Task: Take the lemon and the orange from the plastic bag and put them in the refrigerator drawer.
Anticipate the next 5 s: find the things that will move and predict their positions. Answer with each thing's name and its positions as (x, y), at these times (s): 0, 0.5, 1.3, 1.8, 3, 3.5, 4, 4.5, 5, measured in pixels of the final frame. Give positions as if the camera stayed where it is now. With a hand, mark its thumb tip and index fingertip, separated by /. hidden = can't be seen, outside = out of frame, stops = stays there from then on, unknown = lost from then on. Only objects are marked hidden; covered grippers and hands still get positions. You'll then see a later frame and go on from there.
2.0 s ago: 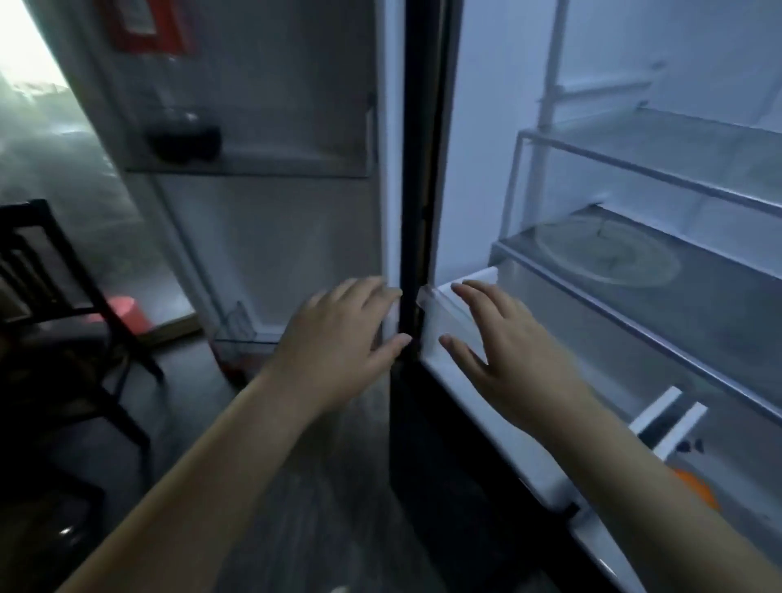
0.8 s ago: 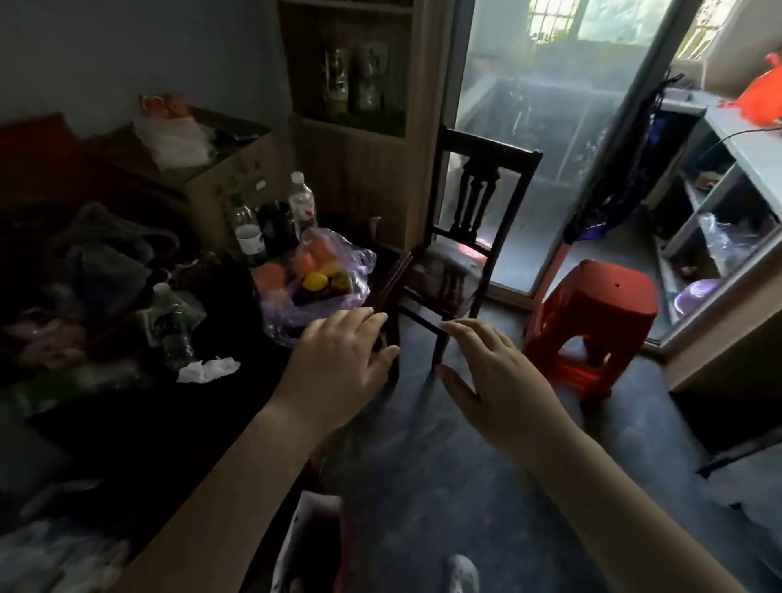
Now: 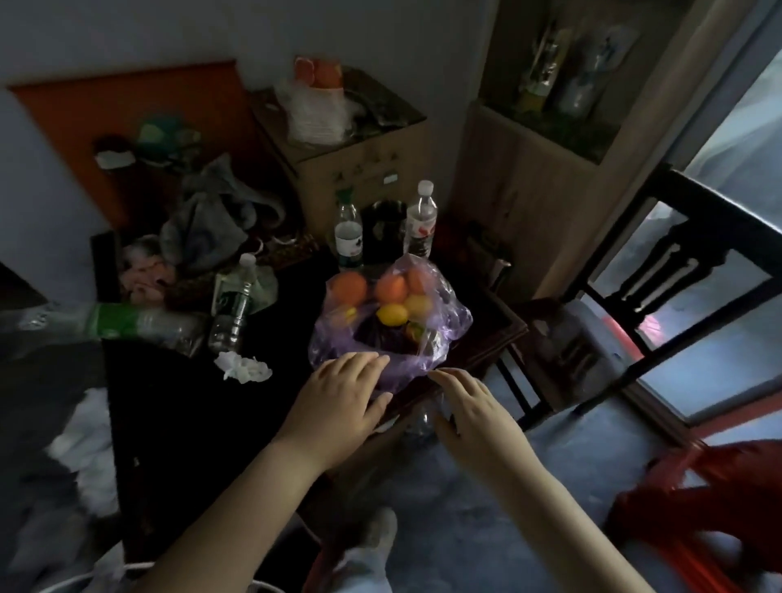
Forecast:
yellow lemon: (392, 314) (392, 314) (392, 314) (392, 314) (391, 307) (399, 264) (471, 337) (579, 470) outside
orange: (391, 289) (391, 289) (391, 289) (391, 289) (397, 282) (436, 248) (530, 353) (664, 555) outside
purple plastic bag: (389, 323) (389, 323) (391, 302) stops
left hand: (389, 393)/(383, 364) (370, 354)/(377, 331) (364, 294)/(361, 271) (363, 291)/(358, 267) (389, 313)/(388, 294) (397, 276)/(395, 249) (471, 357)/(478, 316) (566, 498)/(597, 446) outside
right hand: (429, 404)/(429, 365) (399, 329)/(398, 309) (398, 282)/(398, 261) (395, 276)/(390, 258) (403, 296)/(388, 266) (428, 269)/(432, 220) (509, 372)/(538, 312) (616, 570)/(699, 497) outside

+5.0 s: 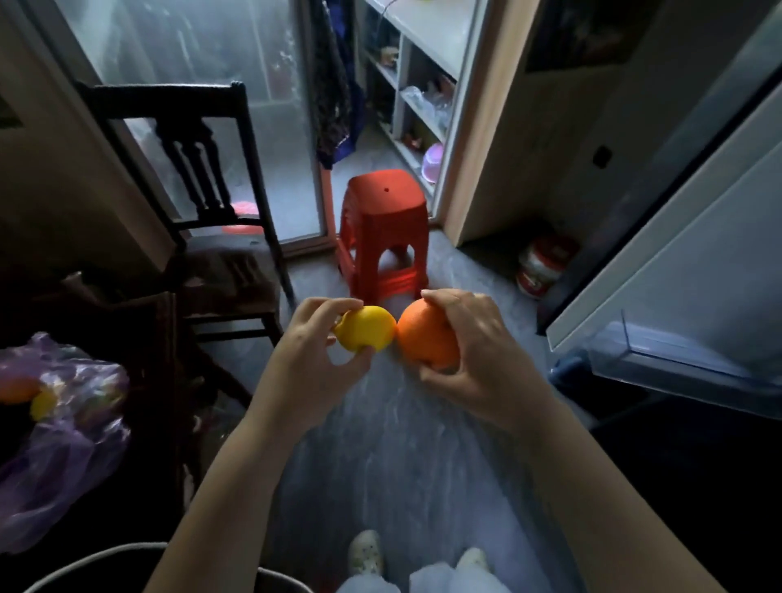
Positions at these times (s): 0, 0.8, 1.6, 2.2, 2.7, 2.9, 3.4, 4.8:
yellow lemon: (365, 329) outside outside outside outside outside outside outside
orange: (429, 333) outside outside outside outside outside outside hidden
left hand: (373, 351)/(364, 306) outside outside outside outside outside outside outside
right hand: (417, 364)/(424, 293) outside outside outside outside outside outside outside

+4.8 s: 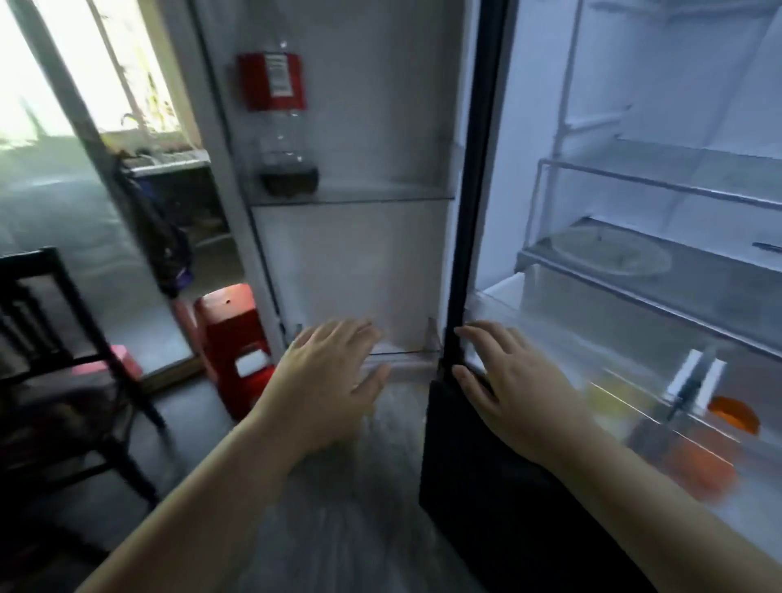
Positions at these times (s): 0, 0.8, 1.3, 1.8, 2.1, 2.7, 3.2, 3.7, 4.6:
left hand: (386, 364)/(380, 334) outside outside outside outside outside outside outside outside
right hand: (453, 364)/(454, 328) outside outside outside outside outside outside outside outside

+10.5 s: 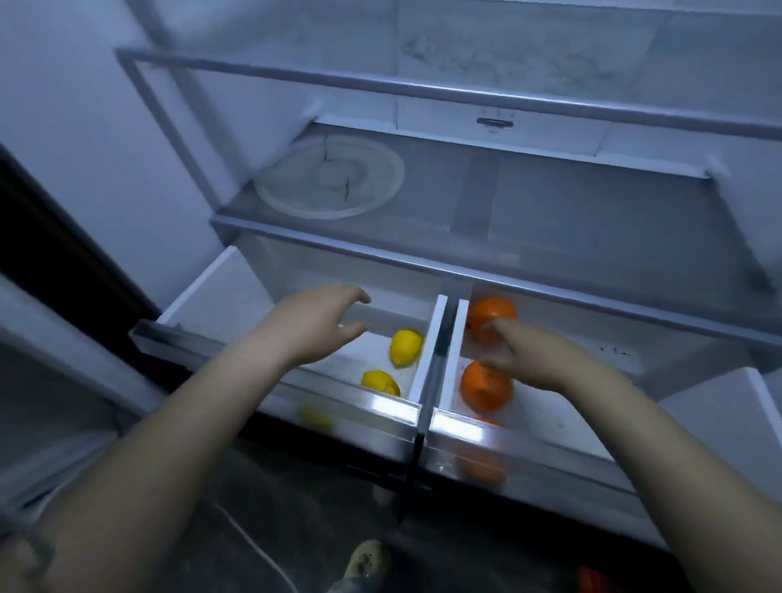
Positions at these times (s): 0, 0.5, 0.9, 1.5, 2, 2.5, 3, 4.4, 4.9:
left hand: (366, 323)/(368, 299) (70, 447)/(55, 383) unknown
right hand: (479, 358)/(482, 328) (169, 426)/(172, 332) unknown

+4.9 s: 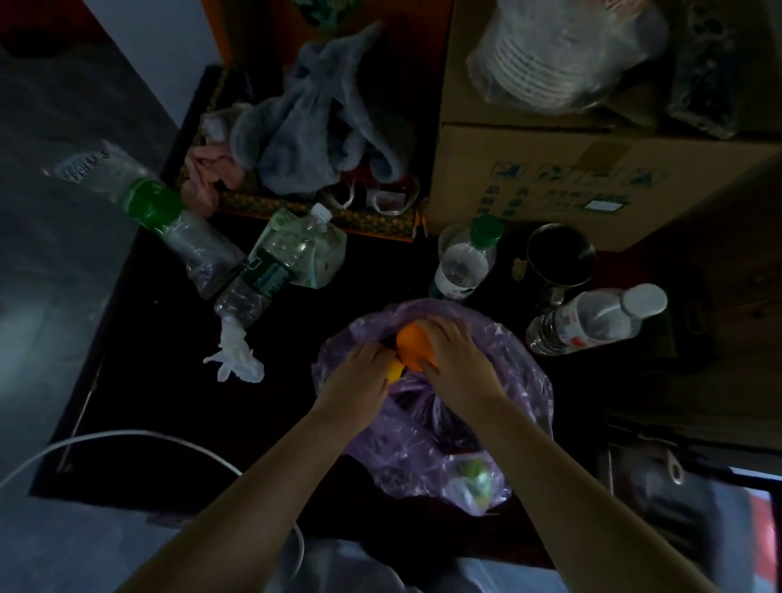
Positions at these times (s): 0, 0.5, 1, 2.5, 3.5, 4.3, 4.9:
yellow lemon: (390, 368) (383, 380) (406, 395) hidden hidden hidden hidden
orange: (417, 345) (417, 353) (461, 389) hidden hidden hidden hidden
left hand: (389, 375)/(394, 357) (390, 394)/(386, 353) (403, 425)/(411, 373) unknown
right hand: (421, 360)/(421, 319) (413, 375)/(419, 323) (438, 408)/(481, 354) unknown

